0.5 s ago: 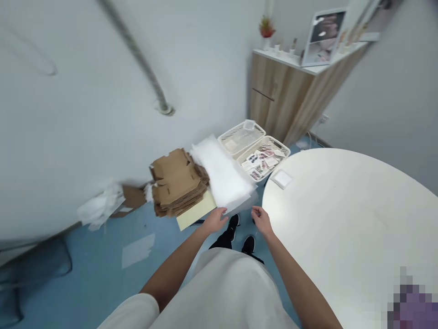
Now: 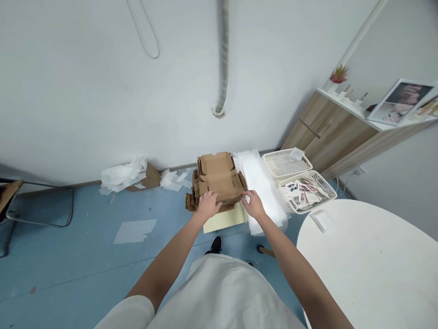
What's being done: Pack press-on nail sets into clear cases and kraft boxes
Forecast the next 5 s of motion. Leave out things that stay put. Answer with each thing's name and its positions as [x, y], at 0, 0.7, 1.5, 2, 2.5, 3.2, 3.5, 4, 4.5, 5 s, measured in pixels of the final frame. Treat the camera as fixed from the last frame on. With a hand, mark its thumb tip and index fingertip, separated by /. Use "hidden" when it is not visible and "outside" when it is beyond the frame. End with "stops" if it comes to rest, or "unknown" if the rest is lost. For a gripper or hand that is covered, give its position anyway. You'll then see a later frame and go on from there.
kraft cardboard mailer box: [220, 177] [219, 177] [219, 171] [234, 180] [304, 225] outside outside [375, 327] [371, 322] [372, 317]
left hand: [220, 203]/[219, 195] [218, 201]/[216, 191] [217, 197]/[224, 195] [219, 196]/[213, 180] [268, 218]/[268, 214] [341, 294]/[342, 289] [345, 292]/[345, 288] [335, 319]/[349, 311] [337, 316]/[364, 312] [342, 317]/[373, 300]
right hand: [245, 200]/[242, 194] [238, 179]/[243, 173] [236, 182]/[247, 171] [262, 191]/[259, 180] [351, 268]/[346, 253] outside outside outside outside outside

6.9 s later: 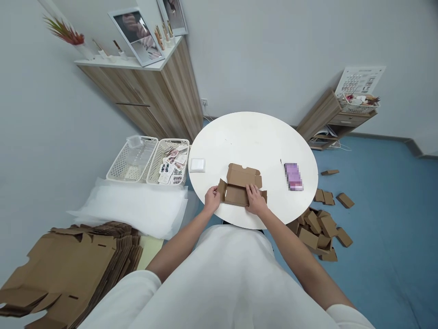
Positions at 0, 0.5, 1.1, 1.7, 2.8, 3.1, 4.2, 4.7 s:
kraft cardboard mailer box: [239, 189] [239, 190] [238, 193] [238, 192] [243, 191] [244, 190] [250, 180] [253, 179]
left hand: [218, 193]/[220, 188] [224, 196]/[225, 193] [223, 198]/[223, 194] [230, 213]/[229, 185] [236, 213]/[233, 186] [237, 213]/[232, 185] [243, 192]/[234, 186] [232, 192]/[225, 185]
right hand: [247, 207]/[247, 185] [244, 212]/[245, 187] [243, 217]/[242, 189] [243, 215]/[242, 188] [256, 201]/[258, 199] [256, 201]/[258, 200] [264, 193]/[264, 187] [258, 192]/[264, 181]

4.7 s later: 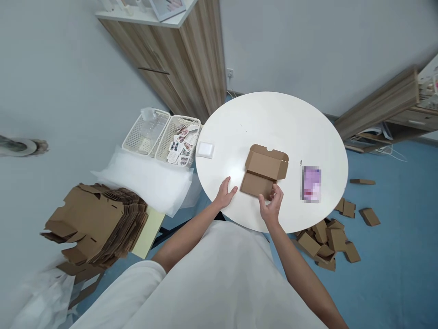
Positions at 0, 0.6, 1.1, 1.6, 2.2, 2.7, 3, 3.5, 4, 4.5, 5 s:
kraft cardboard mailer box: [261, 177] [262, 175] [262, 175] [262, 175] [262, 175] [262, 175] [261, 177] [260, 175] [258, 175] [256, 186] [255, 186]
small clear case with white insert: [205, 149] [204, 150] [207, 152] [221, 163] [260, 183] [257, 185] [257, 184] [257, 184] [257, 184] hidden hidden
left hand: [234, 187]/[228, 177] [204, 156]/[198, 151] [204, 157]/[202, 153] [214, 170]/[214, 165] [253, 186]/[254, 184] [256, 189]/[250, 195] [248, 176]/[246, 176] [241, 156]/[248, 164] [234, 159]/[247, 166] [245, 183]/[240, 178] [240, 188]/[239, 181]
right hand: [261, 195]/[272, 184] [213, 156]/[217, 155] [208, 156]/[212, 151] [224, 173]/[227, 164] [262, 195]/[265, 184] [258, 195]/[261, 186] [274, 188]/[276, 180] [293, 169]/[278, 168] [294, 172]/[277, 170] [274, 192]/[275, 187] [273, 197]/[275, 191]

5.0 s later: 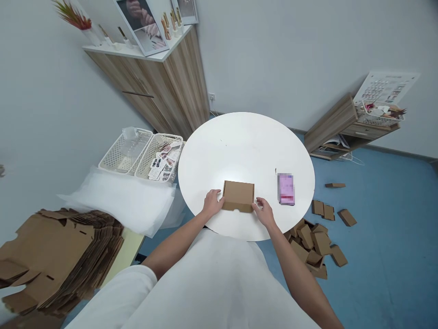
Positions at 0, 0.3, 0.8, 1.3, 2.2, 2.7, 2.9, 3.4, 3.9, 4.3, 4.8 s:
kraft cardboard mailer box: [238, 196] [238, 195] [239, 195] [238, 193] [236, 198] [236, 201] [235, 206] [234, 211] [249, 218] [304, 249] [375, 281]
left hand: [223, 198]/[222, 192] [225, 207]/[227, 193] [227, 196]/[226, 192] [226, 194]/[225, 184] [222, 198]/[223, 192] [223, 208]/[221, 200] [223, 208]/[219, 199] [220, 210]/[223, 200] [236, 219]/[238, 203] [291, 246]/[293, 228] [345, 270]/[353, 252]
right hand: [254, 205]/[256, 198] [251, 211]/[253, 199] [258, 195]/[253, 195] [257, 190]/[254, 185] [253, 201]/[252, 196] [250, 211]/[251, 205] [249, 213]/[253, 205] [240, 224]/[250, 214] [256, 237]/[265, 228] [311, 273]/[320, 270] [372, 311]/[384, 314]

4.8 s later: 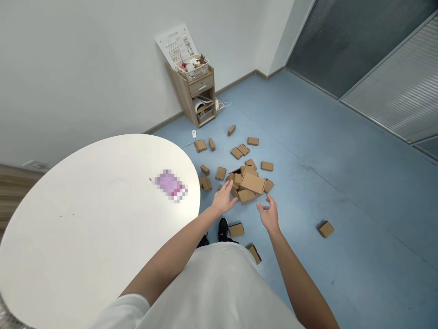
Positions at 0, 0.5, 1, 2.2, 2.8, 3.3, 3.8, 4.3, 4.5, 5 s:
left hand: [237, 198]/[233, 181] [188, 224]/[185, 213] [92, 321]/[90, 306] outside outside outside outside outside outside outside
right hand: [259, 203]/[268, 194] [205, 215]/[205, 209] [96, 321]/[103, 308] outside outside outside outside outside outside outside

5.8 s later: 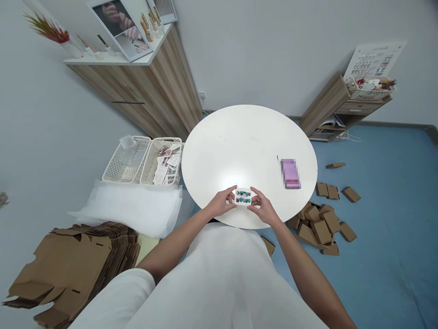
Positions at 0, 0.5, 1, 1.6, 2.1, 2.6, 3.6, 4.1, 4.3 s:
card of teal press-on nails: [243, 196] [235, 195] [203, 184] [197, 180] [195, 179] [192, 170] stops
left hand: [237, 206]/[239, 187] [229, 204]/[232, 187] [199, 193]/[198, 180] [194, 189]/[193, 178] [192, 191]/[187, 179] [191, 182]/[183, 171] [191, 189]/[186, 177] [183, 211]/[183, 204] [173, 214]/[174, 207]
right hand: [250, 207]/[251, 188] [244, 205]/[243, 187] [210, 190]/[210, 176] [203, 186]/[204, 174] [199, 188]/[205, 178] [193, 177]/[200, 169] [199, 186]/[202, 179] [203, 196]/[203, 195] [195, 197]/[196, 195]

